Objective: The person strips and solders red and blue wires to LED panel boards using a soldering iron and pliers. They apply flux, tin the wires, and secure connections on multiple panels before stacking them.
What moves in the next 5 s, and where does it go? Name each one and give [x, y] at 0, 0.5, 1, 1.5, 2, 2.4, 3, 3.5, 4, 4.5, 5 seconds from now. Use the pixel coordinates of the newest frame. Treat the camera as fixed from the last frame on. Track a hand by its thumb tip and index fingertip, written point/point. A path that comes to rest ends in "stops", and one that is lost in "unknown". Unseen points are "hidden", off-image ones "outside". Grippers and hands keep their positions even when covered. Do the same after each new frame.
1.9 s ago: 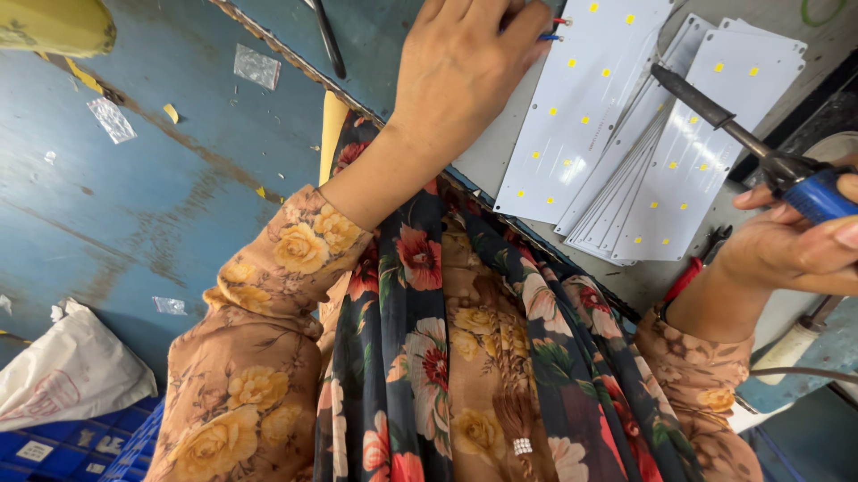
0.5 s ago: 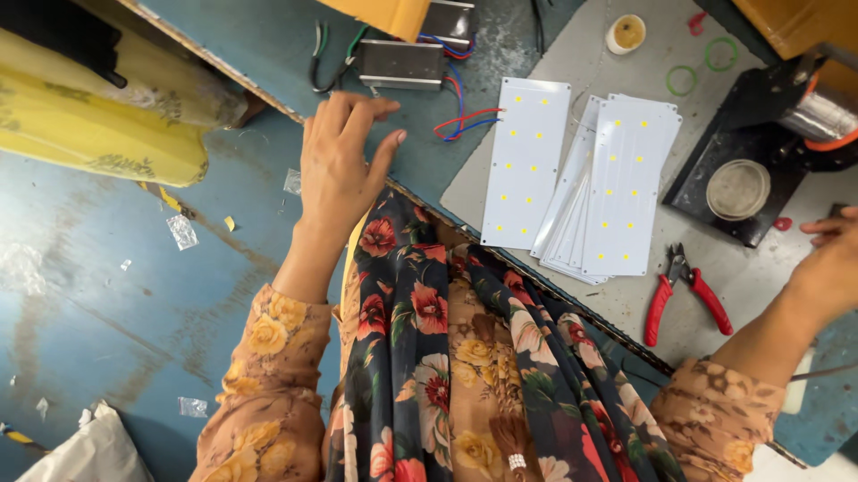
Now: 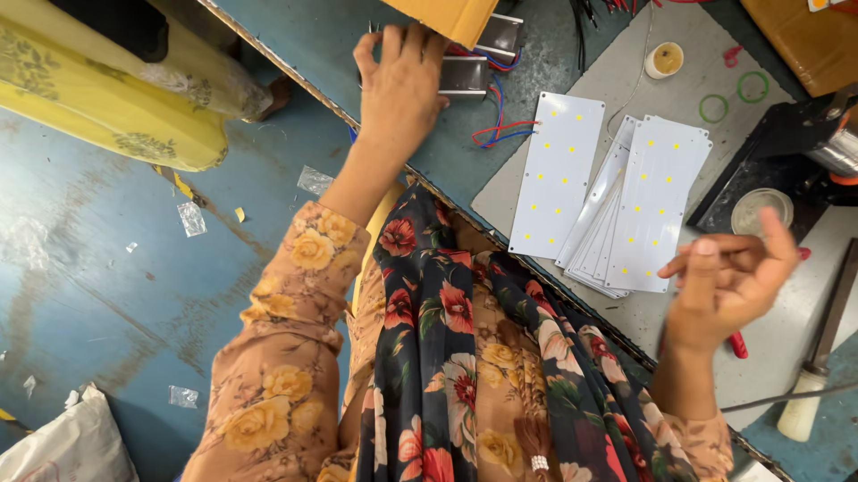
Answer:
white LED panel board: [556, 175] [556, 175] [536, 159] [419, 152] [277, 15] outside hidden hidden hidden hidden hidden
metal LED driver with wires: [445, 75] [443, 102] [444, 150] [386, 155] hidden hidden hidden hidden hidden hidden hidden
left hand: [443, 101]/[446, 36] [441, 133]/[425, 85] [456, 166]/[436, 139] [388, 164]/[412, 143] [273, 39]/[264, 9] outside outside [458, 65]/[461, 24] [474, 70]/outside [508, 74]/[508, 89] [531, 121]/[539, 116]
right hand: [712, 240]/[758, 220] [552, 244]/[640, 184] [492, 195]/[579, 117] [403, 169]/[466, 77] [403, 135]/[440, 41] [484, 172]/[504, 110] [545, 195]/[564, 137] [617, 223]/[624, 190] [680, 253]/[684, 231] [608, 209]/[612, 183] [571, 159]/[573, 147]

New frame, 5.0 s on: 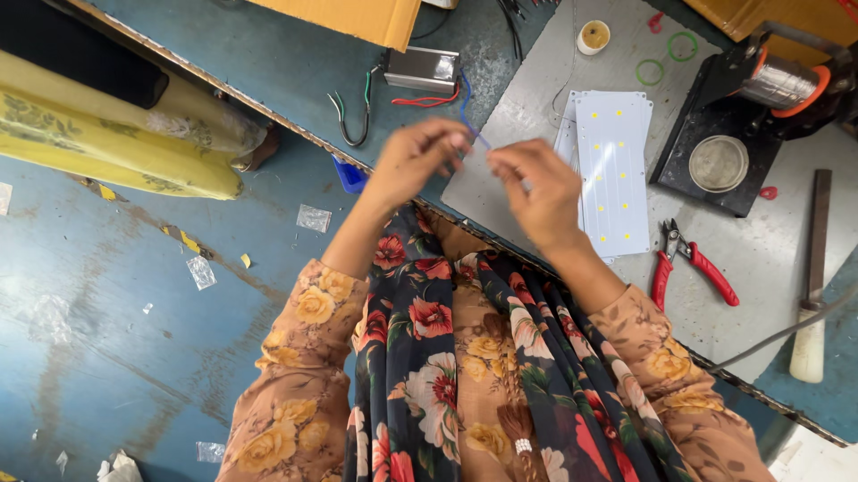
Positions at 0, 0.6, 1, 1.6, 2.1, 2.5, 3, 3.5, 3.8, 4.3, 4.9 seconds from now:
metal LED driver with wires: [422, 70] [401, 84] [398, 80] [409, 85] [403, 85] [403, 86] [398, 90] [399, 88] [392, 87] [393, 87] [413, 93]
red-handled cutting pliers: [682, 261] [682, 261] [682, 261] [682, 261] [682, 261] [682, 261] [682, 261] [682, 261] [682, 261] [682, 264] [548, 217]
left hand: [457, 138]/[467, 132] [404, 120]/[414, 117] [433, 115]/[442, 117] [410, 139]/[411, 122] [486, 167]/[494, 154] [502, 163]/[507, 152] [502, 174]/[506, 164] [500, 165]/[502, 161] [503, 166]/[505, 157] [492, 159]/[496, 156] [486, 174]/[492, 171]
right hand: [498, 165]/[494, 154] [491, 159]/[488, 156] [479, 185]/[488, 182] [496, 174]/[501, 168] [517, 168]/[518, 162] [528, 168]/[527, 161] [523, 168]/[522, 167] [617, 213]/[619, 191] [608, 268]/[691, 245] [655, 280]/[713, 250] [528, 227]/[543, 184]

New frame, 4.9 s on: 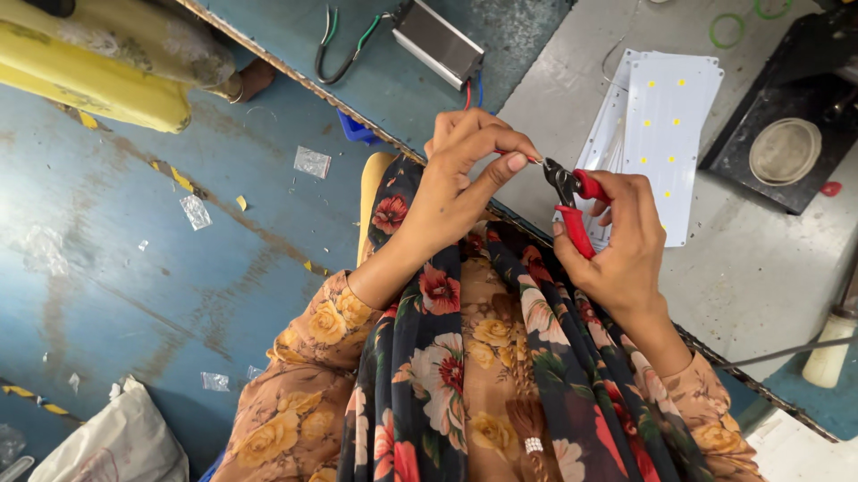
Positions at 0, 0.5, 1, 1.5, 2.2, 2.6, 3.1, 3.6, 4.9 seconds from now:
red-handled cutting pliers: [581, 204] [575, 209] [570, 214] [569, 215] [570, 219] [557, 225] [552, 225] [553, 225] [713, 227]
left hand: [525, 160]/[531, 156] [521, 169]/[530, 167] [517, 174]/[523, 170] [516, 176]/[522, 173] [517, 171]/[525, 163] [521, 173]/[529, 161] [523, 175]/[532, 159] [524, 177]/[534, 159] [519, 148]/[514, 138]
right hand: [561, 219]/[586, 174] [562, 224]/[580, 181] [559, 227]/[575, 185] [561, 226]/[574, 188] [555, 238]/[547, 214] [546, 244]/[540, 207] [540, 246]/[534, 210] [541, 248]/[531, 216] [702, 209]/[785, 185]

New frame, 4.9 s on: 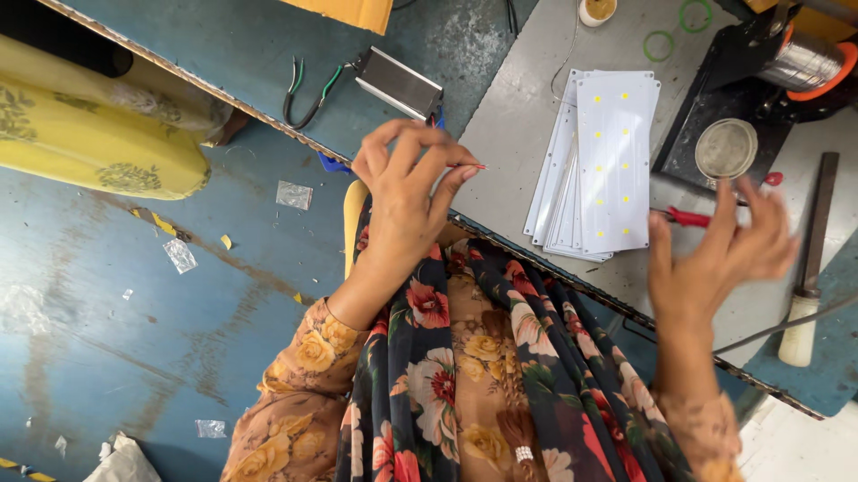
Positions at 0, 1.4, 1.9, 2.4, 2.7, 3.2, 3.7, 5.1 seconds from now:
metal LED driver with wires: [399, 86] [373, 109] [342, 121] [331, 125] [333, 124] [328, 126] [311, 137] [308, 139]
small white flux cup: [598, 11] [501, 167] [480, 176] [491, 169] [480, 176] [479, 179] [457, 186] [429, 198]
left hand: [475, 169]/[470, 160] [470, 179]/[473, 179] [469, 180]/[470, 184] [464, 179]/[470, 180] [471, 179]/[474, 175] [474, 191]/[467, 171] [467, 185]/[458, 170] [466, 187]/[458, 173]
right hand: [652, 211]/[722, 184] [503, 176]/[499, 144] [496, 184]/[479, 157] [500, 178]/[503, 143] [493, 190]/[497, 148] [491, 190]/[499, 146] [481, 192]/[483, 151] [474, 199]/[476, 154]

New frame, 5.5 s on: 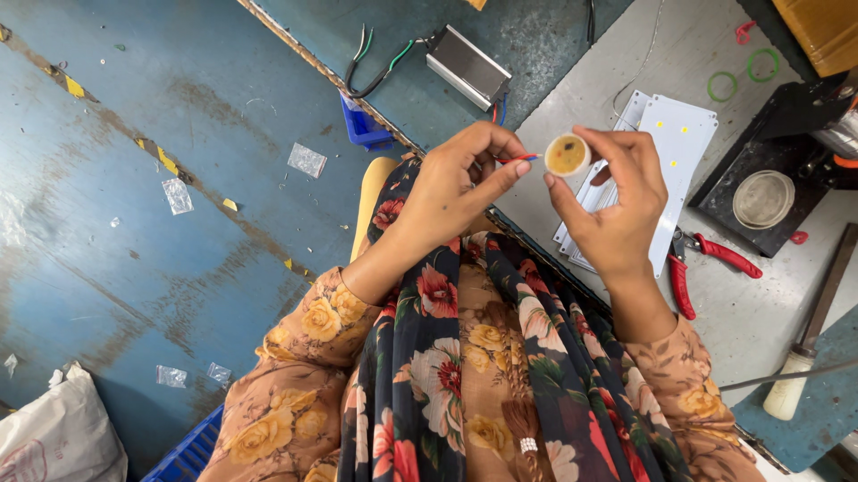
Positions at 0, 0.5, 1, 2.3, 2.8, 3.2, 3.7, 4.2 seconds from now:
blue-handled soldering iron: hidden outside outside [834, 261] [745, 218] [730, 217] [709, 229] [731, 231]
metal LED driver with wires: [469, 67] [523, 63] [476, 42] stops
small white flux cup: [567, 155] [501, 101] stops
thin solder wire strand: hidden hidden hidden [632, 91] [610, 123] [611, 127] stops
left hand: [524, 168]/[517, 156] [531, 167]/[519, 155] [550, 160]/[546, 123] [598, 124]/[595, 114] [607, 127]/[599, 120] [605, 129]/[597, 123] stops
right hand: [550, 175]/[577, 131] [574, 149]/[613, 99] [856, 239]/outside [846, 269]/[839, 261] [728, 209]/[734, 205] [707, 209]/[719, 199] [674, 219]/[701, 212] [706, 225]/[722, 211]

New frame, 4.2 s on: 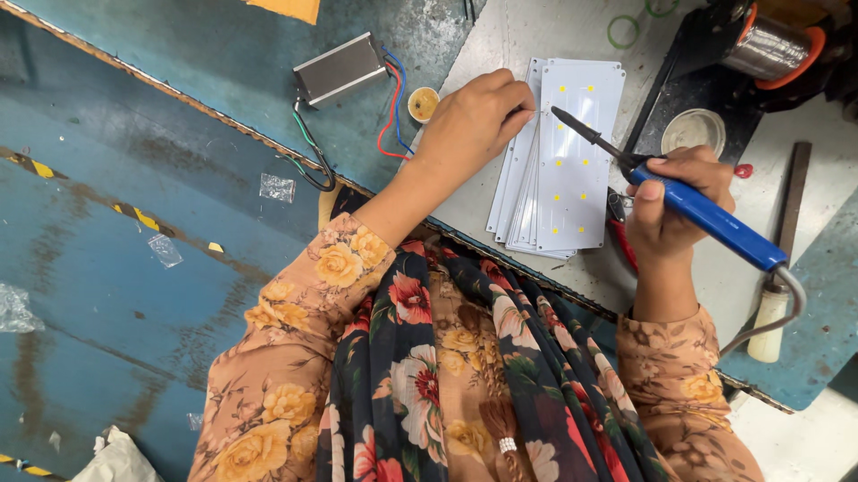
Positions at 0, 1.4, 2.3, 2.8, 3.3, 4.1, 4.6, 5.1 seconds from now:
blue-handled soldering iron: [664, 186] [653, 182] [670, 183] [740, 184] [745, 187] [787, 195] stops
white LED panel board: [576, 154] [576, 154] [576, 154] [565, 156] [503, 133] [505, 116] [471, 93] [471, 90]
left hand: [530, 115]/[522, 108] [531, 107]/[524, 99] [516, 76]/[509, 45] [540, 126]/[523, 123] [456, 77]/[449, 58] [479, 214]/[529, 168] [471, 196]/[485, 152] [547, 199]/[529, 133]
right hand: [645, 183]/[664, 163] [635, 179]/[654, 161] [665, 181]/[685, 160] [761, 192]/[761, 173] [768, 195]/[771, 174] [812, 214]/[819, 188] [808, 219]/[815, 192] [818, 215]/[811, 188]

